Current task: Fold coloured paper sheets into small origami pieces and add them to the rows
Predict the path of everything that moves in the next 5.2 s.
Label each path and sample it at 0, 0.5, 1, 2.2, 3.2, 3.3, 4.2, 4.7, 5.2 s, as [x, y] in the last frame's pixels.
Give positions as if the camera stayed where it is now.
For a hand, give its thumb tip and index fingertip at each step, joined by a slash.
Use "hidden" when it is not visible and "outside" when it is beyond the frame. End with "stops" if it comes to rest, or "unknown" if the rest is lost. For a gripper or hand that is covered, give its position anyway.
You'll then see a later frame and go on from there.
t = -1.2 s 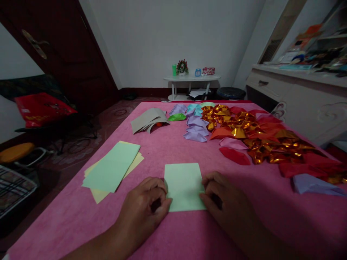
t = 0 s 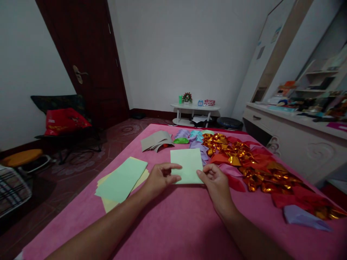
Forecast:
light green paper sheet: [187, 166] [183, 163] [185, 166] [185, 166] [183, 176] stops
left hand: [182, 178]/[181, 168] [177, 176]/[176, 173] [177, 175]/[177, 177] [178, 176]/[176, 179] [173, 183]/[177, 181] [173, 183]/[176, 177] [183, 189]/[183, 186] [180, 189]/[182, 185] [179, 188]/[178, 184]
right hand: [198, 171]/[205, 173] [194, 175]/[194, 178] [198, 173]/[197, 178] [200, 174]/[202, 177] [198, 184]/[197, 179] [198, 184]/[197, 179] [198, 184]/[197, 179] [199, 182]/[196, 178] [171, 212]/[181, 180]

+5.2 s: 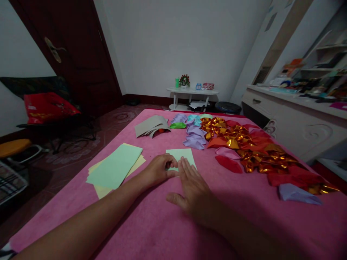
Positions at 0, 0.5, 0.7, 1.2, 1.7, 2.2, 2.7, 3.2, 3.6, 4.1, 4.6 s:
light green paper sheet: [181, 160] [179, 162] [179, 162] [181, 162] [180, 163] [181, 162] [185, 158] [186, 164] [183, 175] [183, 170] [182, 170]
left hand: [177, 172]/[175, 168] [180, 194]/[187, 174] [171, 194]/[173, 173] [175, 188]/[174, 175] [177, 191]/[178, 176] [172, 186]/[170, 163] [176, 165]/[171, 167] [175, 157]/[171, 157] [170, 156]/[169, 149] [179, 169]/[177, 154] [178, 165]/[175, 155]
right hand: [168, 195]/[179, 164] [188, 193]/[191, 166] [188, 191]/[191, 165] [189, 189]/[193, 169] [186, 194]/[191, 171] [193, 178]/[193, 160] [194, 158]/[194, 157] [199, 158]/[205, 143] [198, 159]/[195, 151] [191, 167]/[191, 154] [189, 170]/[189, 154]

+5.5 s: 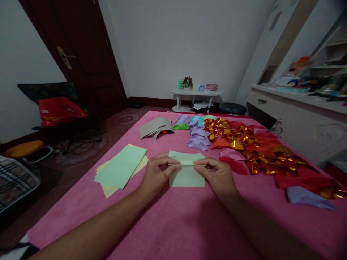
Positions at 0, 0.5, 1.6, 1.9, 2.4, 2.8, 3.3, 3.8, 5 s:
light green paper sheet: [187, 170] [187, 169] [188, 177] [187, 176] [185, 174] [188, 174] [189, 171] [191, 173] [192, 174]
left hand: [180, 165]/[180, 166] [181, 167]/[180, 161] [183, 171]/[186, 170] [181, 168]/[184, 171] [181, 168]/[182, 172] [183, 171]/[185, 173] [182, 172]/[185, 174] [180, 172]/[184, 174] [176, 165]/[178, 172]
right hand: [194, 166]/[194, 165] [195, 165]/[196, 165] [193, 170]/[195, 170] [192, 170]/[193, 165] [192, 172]/[193, 168] [193, 170]/[193, 171] [195, 168]/[196, 167] [198, 164]/[200, 165] [206, 161]/[208, 162]

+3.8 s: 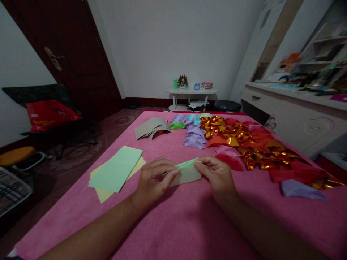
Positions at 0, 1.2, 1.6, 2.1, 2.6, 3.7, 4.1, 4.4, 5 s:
left hand: [176, 172]/[180, 174] [172, 165]/[174, 172] [174, 169]/[176, 174] [173, 167]/[175, 171] [175, 169]/[177, 174] [175, 168]/[170, 168] [185, 169]/[187, 167] [188, 167]/[189, 164] [186, 168]/[188, 170]
right hand: [194, 163]/[196, 164] [201, 159]/[204, 160] [203, 158]/[206, 160] [203, 157]/[204, 157] [205, 158]/[207, 160] [203, 159]/[206, 161] [197, 165]/[199, 167] [195, 166]/[197, 166] [199, 165]/[197, 162]

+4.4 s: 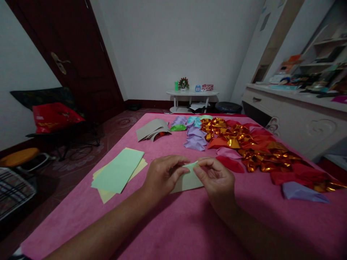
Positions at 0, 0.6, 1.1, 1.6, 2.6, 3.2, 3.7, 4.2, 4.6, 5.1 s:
light green paper sheet: [188, 178] [189, 179] [186, 184] [184, 187] [186, 189] [188, 189] [192, 179] [187, 185] [188, 186] [189, 181]
left hand: [188, 169]/[189, 165] [187, 169]/[188, 172] [188, 171]/[188, 174] [185, 171]/[186, 174] [189, 172]/[185, 176] [189, 173]/[190, 175] [177, 168]/[179, 173] [176, 171]/[169, 181] [175, 176]/[171, 179] [185, 172]/[180, 174]
right hand: [196, 167]/[198, 167] [199, 166]/[197, 163] [197, 170]/[194, 175] [195, 172]/[191, 176] [192, 172]/[193, 178] [192, 171]/[193, 175] [201, 162]/[202, 167] [195, 168]/[198, 175] [200, 170]/[201, 175] [198, 163]/[201, 170]

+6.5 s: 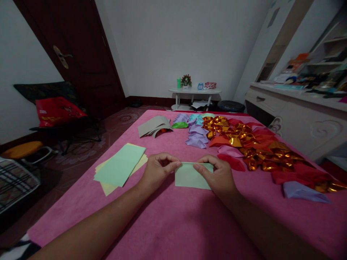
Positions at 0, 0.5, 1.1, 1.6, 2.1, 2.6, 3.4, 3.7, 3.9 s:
light green paper sheet: [192, 176] [192, 177] [187, 178] [184, 177] [184, 180] [181, 151] [149, 181] [161, 194] [178, 169]
left hand: [182, 164]/[179, 165] [186, 165]/[186, 166] [179, 162]/[178, 168] [180, 163]/[172, 167] [181, 169]/[174, 173] [167, 150]/[165, 158] [161, 166]/[163, 165] [182, 180]/[177, 177] [175, 155]/[181, 152]
right hand: [196, 164]/[198, 167] [191, 166]/[191, 169] [193, 164]/[196, 171] [197, 166]/[197, 173] [196, 167]/[197, 175] [203, 152]/[204, 162] [188, 169]/[185, 169] [178, 178]/[181, 182] [192, 164]/[193, 169]

